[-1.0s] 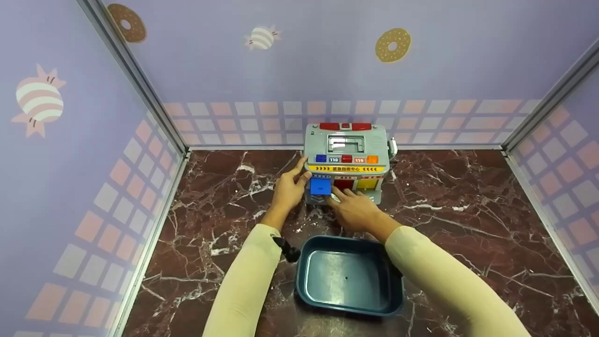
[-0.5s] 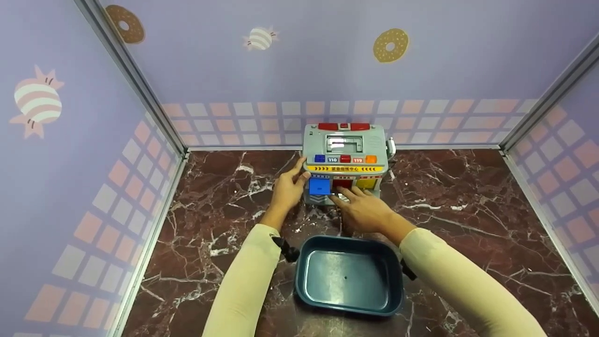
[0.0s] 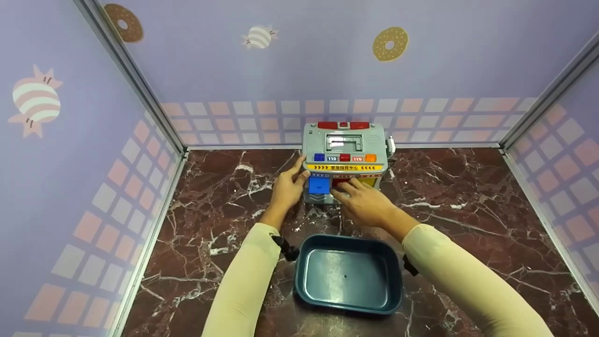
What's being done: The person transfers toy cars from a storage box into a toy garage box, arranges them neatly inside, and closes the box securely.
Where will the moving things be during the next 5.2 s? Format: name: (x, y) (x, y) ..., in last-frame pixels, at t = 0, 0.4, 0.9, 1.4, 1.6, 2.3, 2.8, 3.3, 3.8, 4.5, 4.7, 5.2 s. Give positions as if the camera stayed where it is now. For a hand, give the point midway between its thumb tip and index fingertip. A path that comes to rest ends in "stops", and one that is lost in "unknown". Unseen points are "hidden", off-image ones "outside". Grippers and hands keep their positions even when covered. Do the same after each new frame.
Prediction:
right hand: (331, 195) (333, 188) (322, 180) (314, 175) (313, 175) (311, 173) (308, 175) (308, 174) (308, 173) (310, 168) stops

